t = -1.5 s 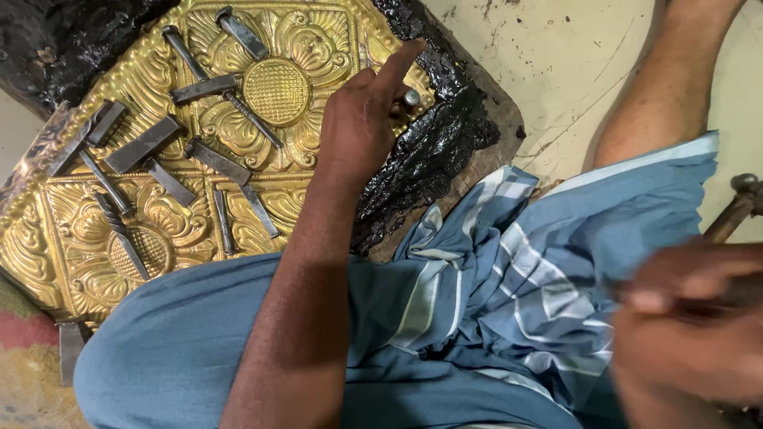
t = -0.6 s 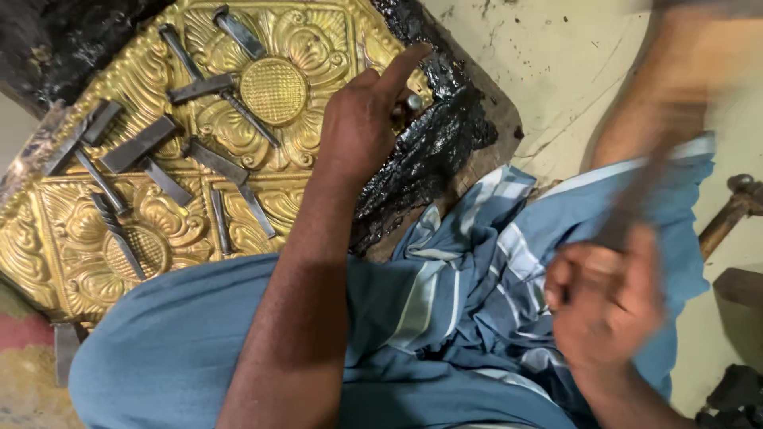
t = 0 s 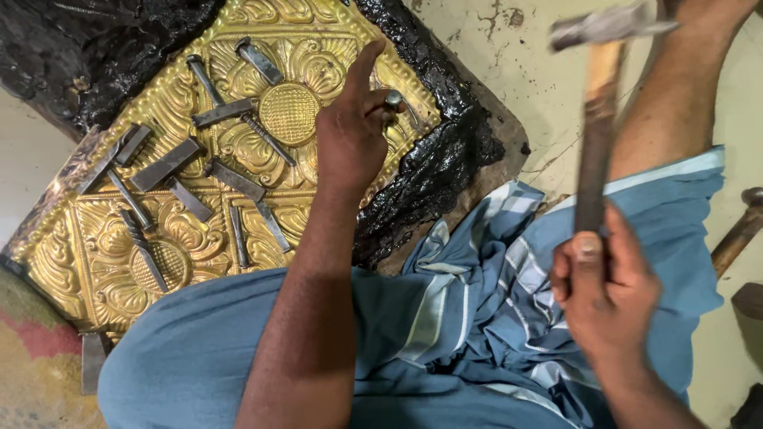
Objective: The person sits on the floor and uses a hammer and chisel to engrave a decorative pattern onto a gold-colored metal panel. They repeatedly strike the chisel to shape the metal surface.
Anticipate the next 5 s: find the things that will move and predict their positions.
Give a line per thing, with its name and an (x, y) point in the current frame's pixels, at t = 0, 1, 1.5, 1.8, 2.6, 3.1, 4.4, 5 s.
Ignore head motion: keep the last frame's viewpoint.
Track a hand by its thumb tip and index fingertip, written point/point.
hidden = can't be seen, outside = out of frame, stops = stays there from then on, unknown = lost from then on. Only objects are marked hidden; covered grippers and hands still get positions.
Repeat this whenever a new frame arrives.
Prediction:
wooden-handled cross-peen hammer: (598, 125) (517, 137) (694, 212) (542, 144) (597, 144) (553, 146) (450, 228) (458, 225)
short dark steel punch: (391, 102) (401, 110) (401, 117) (406, 121) (416, 118) (422, 119) hidden hidden
round-headed steel chisel: (259, 62) (259, 62) (259, 62) (259, 62) (259, 62) (259, 62) (259, 63) (322, 69)
left hand: (376, 101)/(378, 46) (386, 110)/(387, 53) (384, 112)/(397, 54) (387, 107)/(403, 57) (394, 117)/(421, 64) (392, 118)/(424, 64) (254, 70)/(222, 55) (273, 35)/(273, 28)
right hand: (585, 250)/(588, 215) (552, 237)/(560, 206) (574, 247)/(563, 224) (560, 240)/(570, 209) (541, 239)/(556, 205) (523, 240)/(530, 215) (481, 283)/(466, 267) (485, 288)/(471, 264)

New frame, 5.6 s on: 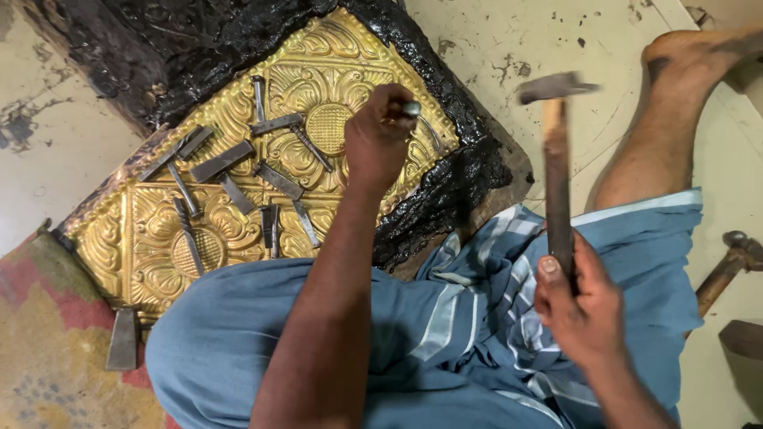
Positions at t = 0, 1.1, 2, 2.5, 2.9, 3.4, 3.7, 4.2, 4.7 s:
wooden-handled cross-peen hammer: (557, 173) (642, 136) (542, 177) (507, 191) (530, 180) (568, 162) (693, 291) (707, 262) (721, 232)
round-headed steel chisel: (407, 112) (426, 126) (432, 132) (435, 131) (435, 137) (434, 129) (440, 134) (440, 139) (444, 140)
left hand: (413, 114)/(413, 104) (400, 110)/(423, 89) (419, 131)/(430, 97) (420, 134)/(434, 96) (422, 136)/(439, 105) (419, 124)/(436, 95) (422, 137)/(442, 100) (423, 139)/(446, 104) (431, 143)/(446, 99)
right hand: (547, 265)/(550, 234) (611, 253)/(609, 233) (514, 259)/(520, 247) (520, 259)/(527, 254) (544, 239)/(545, 249) (560, 252)/(561, 246) (529, 254)/(537, 251) (591, 261)/(591, 256) (621, 283)/(615, 280)

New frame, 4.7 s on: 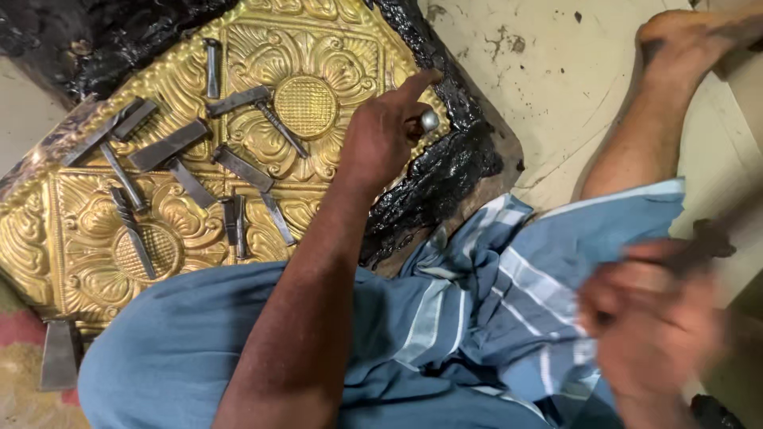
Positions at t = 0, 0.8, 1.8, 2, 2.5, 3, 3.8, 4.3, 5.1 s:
wooden-handled cross-peen hammer: (709, 238) (499, 183) (703, 173) (693, 301) (717, 300) (474, 176) (510, 171) (627, 187) (643, 230)
round-headed steel chisel: (427, 122) (425, 126) (403, 110) (409, 111) (405, 106) (411, 117) (423, 129) (336, 52) (364, 49)
left hand: (412, 124)/(433, 74) (415, 115)/(440, 76) (390, 110)/(403, 61) (396, 114)/(404, 62) (395, 110)/(406, 61) (399, 114)/(422, 67) (409, 126)/(438, 75) (348, 63)/(341, 21) (369, 53)/(364, 24)
right hand: (606, 285)/(598, 280) (501, 253)/(523, 247) (643, 248)/(624, 236) (530, 256)/(526, 238) (618, 276)/(582, 251) (488, 246)/(503, 248) (502, 249)/(513, 255) (551, 245)/(542, 231) (602, 279)/(592, 244)

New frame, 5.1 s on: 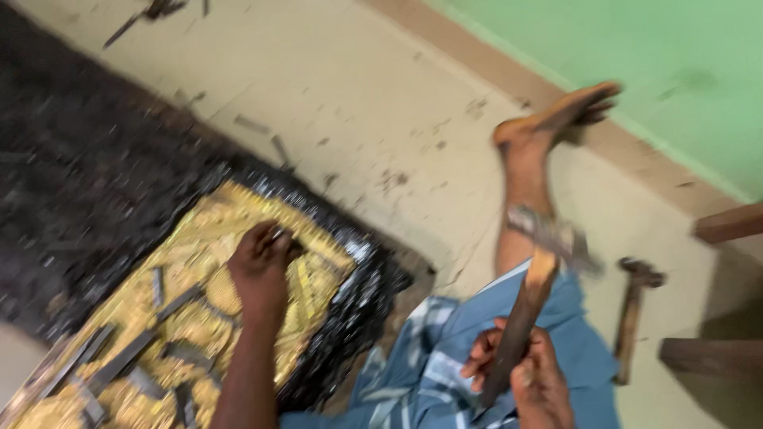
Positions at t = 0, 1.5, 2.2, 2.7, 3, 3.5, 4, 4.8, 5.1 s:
wooden-handled cross-peen hammer: (528, 304) (439, 285) (431, 288) (425, 290) (430, 283) (439, 273) (391, 286) (400, 286) (471, 259)
round-headed steel chisel: (284, 240) (311, 246) (315, 254) (309, 249) (316, 252) (318, 253) (324, 259) (328, 262) (330, 258)
left hand: (287, 241)/(280, 224) (305, 251)/(309, 231) (301, 251)/(307, 223) (295, 252)/(297, 218) (304, 248)/(312, 221) (299, 249)/(308, 219) (315, 251)/(320, 223) (320, 255)/(326, 222) (316, 254)/(329, 224)
right hand: (510, 361)/(501, 328) (444, 347)/(443, 339) (459, 329)/(448, 320) (433, 364)/(434, 354) (515, 329)/(497, 318) (448, 353)/(443, 351) (418, 357)/(427, 352) (424, 355)/(430, 356) (478, 355)/(470, 352)

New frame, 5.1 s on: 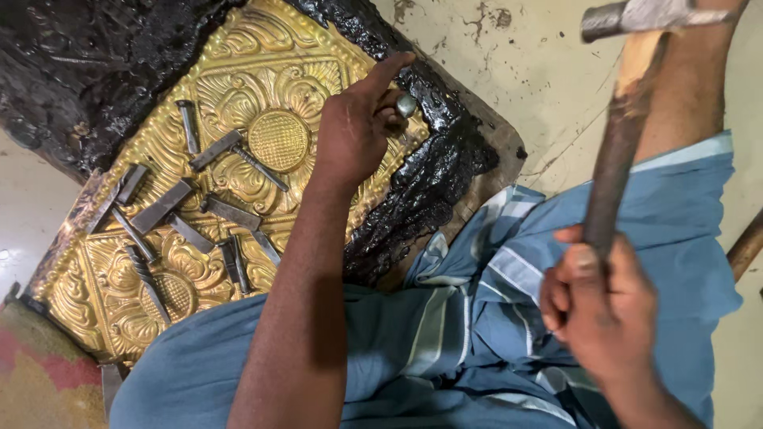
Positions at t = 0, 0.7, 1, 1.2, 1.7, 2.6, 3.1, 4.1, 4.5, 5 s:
wooden-handled cross-peen hammer: (620, 131) (559, 167) (719, 316) (500, 176) (721, 345) (723, 290) (548, 173) (480, 140) (556, 173) (716, 244)
round-headed steel chisel: (404, 107) (404, 117) (415, 114) (411, 119) (418, 122) (419, 132) (344, 67) (374, 93) (386, 89) (389, 90)
left hand: (386, 100)/(409, 55) (380, 85)/(411, 64) (396, 108)/(421, 67) (393, 100)/(416, 62) (401, 106)/(423, 71) (393, 115)/(427, 75) (346, 81)/(341, 36) (368, 86)/(367, 35) (376, 94)/(379, 47) (380, 93)/(389, 53)
right hand: (588, 260)/(573, 253) (550, 284)/(542, 280) (568, 246)/(563, 245) (512, 271)/(516, 275) (613, 268)/(600, 263) (679, 296)/(647, 269) (542, 270)/(536, 260) (515, 221)/(524, 223) (519, 222)/(529, 221) (501, 223)/(515, 223)

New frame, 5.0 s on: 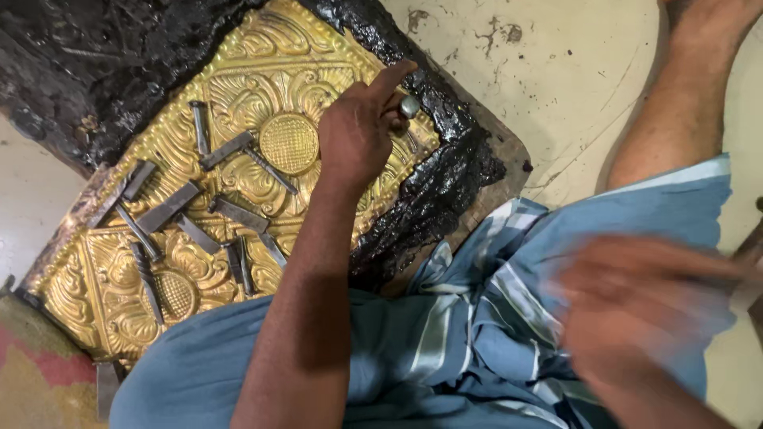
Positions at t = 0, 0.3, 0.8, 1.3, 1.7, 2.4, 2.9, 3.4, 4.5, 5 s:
wooden-handled cross-peen hammer: (715, 268) (574, 165) (497, 187) (520, 172) (537, 160) (677, 161) (667, 183) (555, 189) (492, 253) (491, 257)
short dark steel punch: (235, 262) (235, 262) (235, 262) (235, 262) (235, 262) (235, 262) (235, 262) (235, 262) hidden (204, 234)
round-headed steel chisel: (407, 107) (405, 110) (413, 119) (419, 121) (412, 120) (422, 130) (424, 137) (350, 82) (235, 190) (235, 190)
left hand: (397, 109)/(409, 73) (394, 93)/(412, 56) (405, 114)/(418, 77) (408, 126)/(423, 84) (405, 121)/(424, 77) (412, 133)/(426, 84) (413, 137)/(431, 102) (349, 91)/(329, 39) (242, 227)/(245, 249) (228, 237)/(224, 226)
right hand: (512, 240)/(523, 240) (547, 262)/(544, 248) (505, 244)/(497, 241) (638, 248)/(617, 238) (544, 270)/(550, 276) (627, 288)/(619, 285) (643, 256)/(604, 256) (549, 276)/(540, 277) (515, 298)/(497, 311) (514, 306)/(493, 299)

